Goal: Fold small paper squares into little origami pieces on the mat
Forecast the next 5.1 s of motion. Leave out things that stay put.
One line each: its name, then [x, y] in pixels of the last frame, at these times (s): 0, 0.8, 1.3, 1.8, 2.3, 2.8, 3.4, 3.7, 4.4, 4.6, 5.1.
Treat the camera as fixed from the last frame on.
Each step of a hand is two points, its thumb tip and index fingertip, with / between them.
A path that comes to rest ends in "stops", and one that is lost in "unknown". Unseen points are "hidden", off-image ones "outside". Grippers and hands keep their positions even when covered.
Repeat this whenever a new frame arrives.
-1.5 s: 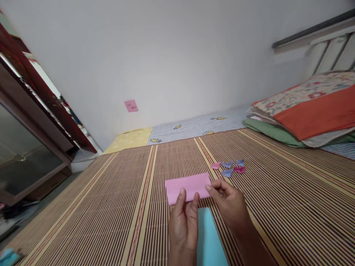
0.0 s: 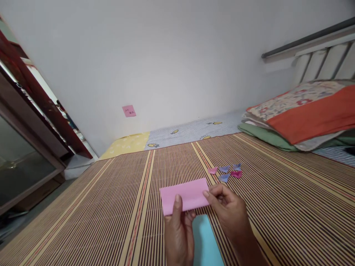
pink origami paper sheet: [185, 196] [185, 196] [184, 197] [184, 199] [184, 199] [184, 198] [190, 196] [197, 222] [204, 215] stops
left hand: [180, 193]/[178, 189] [180, 193]/[178, 189] [180, 193]/[177, 190] [178, 195]/[181, 200] [177, 194]/[183, 201] [178, 195]/[179, 197] [180, 194]/[180, 190] [191, 211]/[190, 223] [200, 206]/[200, 219] stops
right hand: [205, 190]/[210, 200] [206, 191]/[211, 200] [204, 191]/[210, 200] [203, 191]/[209, 198] [203, 191]/[209, 199] [204, 191]/[210, 199] [209, 189]/[211, 197] [209, 199]/[213, 209] [207, 194]/[204, 198] [207, 193]/[203, 195] [208, 192]/[205, 199]

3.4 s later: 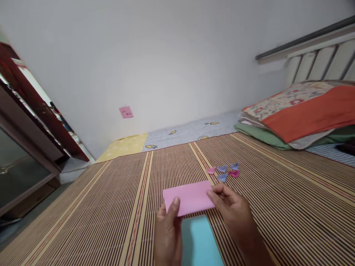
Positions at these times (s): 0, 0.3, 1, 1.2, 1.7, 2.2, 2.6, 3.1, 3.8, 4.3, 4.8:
pink origami paper sheet: [189, 198] [196, 224] [202, 217] [203, 215] [203, 217] [208, 221] [211, 223] [208, 222] [188, 205] [197, 211] [206, 219]
left hand: [179, 196]/[178, 192] [190, 213]/[189, 225] [198, 208]/[199, 220] [200, 207]/[200, 219] [200, 206]/[200, 219] [204, 211]/[200, 224] [205, 212]/[199, 228] [204, 209]/[202, 224] [182, 198]/[185, 210] [191, 203]/[191, 216] [197, 203]/[195, 220]
right hand: [207, 190]/[210, 198] [207, 200]/[212, 210] [206, 195]/[203, 199] [206, 194]/[201, 196] [206, 193]/[204, 200] [208, 190]/[214, 204] [210, 187]/[218, 205] [209, 187]/[214, 203] [195, 213]/[204, 219] [196, 206]/[200, 220] [226, 180]/[221, 191]

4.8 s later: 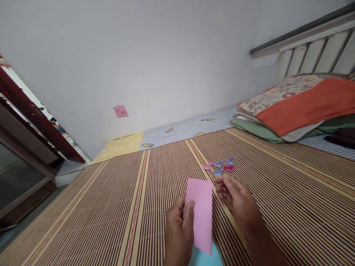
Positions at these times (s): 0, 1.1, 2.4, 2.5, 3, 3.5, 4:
pink origami paper sheet: [200, 214] [195, 190] [184, 185] [186, 183] [177, 193] [171, 194] [191, 197]
left hand: [192, 199]/[190, 216] [165, 193]/[169, 200] [169, 194]/[170, 197] [173, 193]/[174, 193] [165, 195]/[168, 185] [166, 194]/[164, 198] [185, 197]/[186, 200]
right hand: [220, 175]/[215, 186] [206, 186]/[206, 188] [196, 185]/[195, 185] [196, 185]/[195, 182] [194, 200]/[183, 206] [186, 208]/[183, 201] [199, 184]/[202, 198]

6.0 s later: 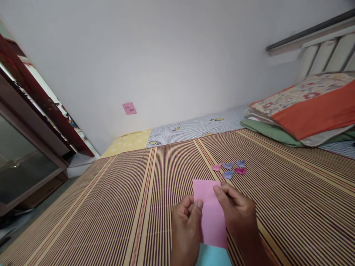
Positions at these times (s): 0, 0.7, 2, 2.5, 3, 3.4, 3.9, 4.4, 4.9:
pink origami paper sheet: [210, 213] [198, 210] [205, 225] [196, 188] [190, 191] [193, 189] [191, 186] [192, 184] [190, 188]
left hand: [204, 198]/[205, 211] [190, 195]/[192, 208] [196, 203]/[195, 220] [209, 204]/[205, 207] [200, 200]/[201, 209] [190, 199]/[191, 215] [170, 196]/[174, 211] [173, 194]/[176, 190] [171, 191]/[173, 185]
right hand: [215, 187]/[220, 204] [196, 205]/[196, 213] [211, 210]/[213, 214] [207, 188]/[206, 192] [201, 198]/[203, 207] [202, 197]/[207, 207] [204, 198]/[205, 204] [203, 195]/[203, 200] [194, 198]/[200, 211]

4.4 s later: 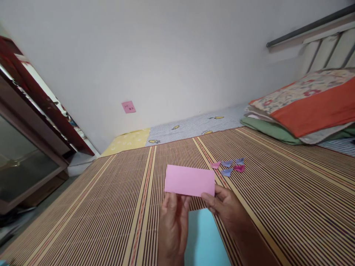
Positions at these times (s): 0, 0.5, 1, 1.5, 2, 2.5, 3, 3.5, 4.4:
pink origami paper sheet: [190, 181] [188, 185] [184, 185] [171, 195] [186, 210] [186, 197] [192, 194] stops
left hand: [171, 191]/[174, 187] [169, 188]/[172, 183] [172, 188]/[173, 179] [157, 192]/[157, 178] [175, 193]/[179, 187] [181, 191]/[181, 184] [182, 189]/[187, 187] [187, 188]/[190, 185] [186, 189]/[189, 188]
right hand: [201, 192]/[201, 197] [192, 195]/[198, 208] [186, 197]/[189, 207] [201, 191]/[199, 185] [191, 215]/[182, 215] [194, 199]/[197, 210] [197, 195]/[199, 203] [198, 194]/[200, 204] [202, 188]/[207, 200]

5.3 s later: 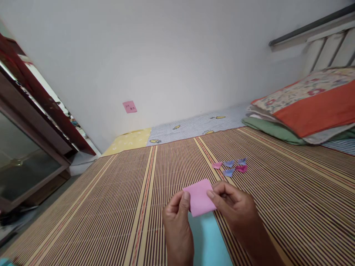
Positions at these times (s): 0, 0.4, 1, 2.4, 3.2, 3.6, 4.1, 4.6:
pink origami paper sheet: [200, 197] [200, 197] [201, 199] [212, 207] [190, 193] [191, 191] [200, 196] [208, 200]
left hand: [188, 191]/[191, 192] [188, 192]/[191, 191] [188, 193]/[191, 192] [205, 200]/[210, 215] [187, 191]/[191, 195] [185, 191]/[189, 192] [196, 194]/[200, 203] [202, 197]/[207, 202]
right hand: [209, 190]/[216, 202] [209, 189]/[216, 203] [209, 188]/[214, 191] [208, 190]/[209, 189] [198, 197]/[204, 209] [197, 193]/[201, 208] [205, 188]/[210, 204] [217, 183]/[217, 196]

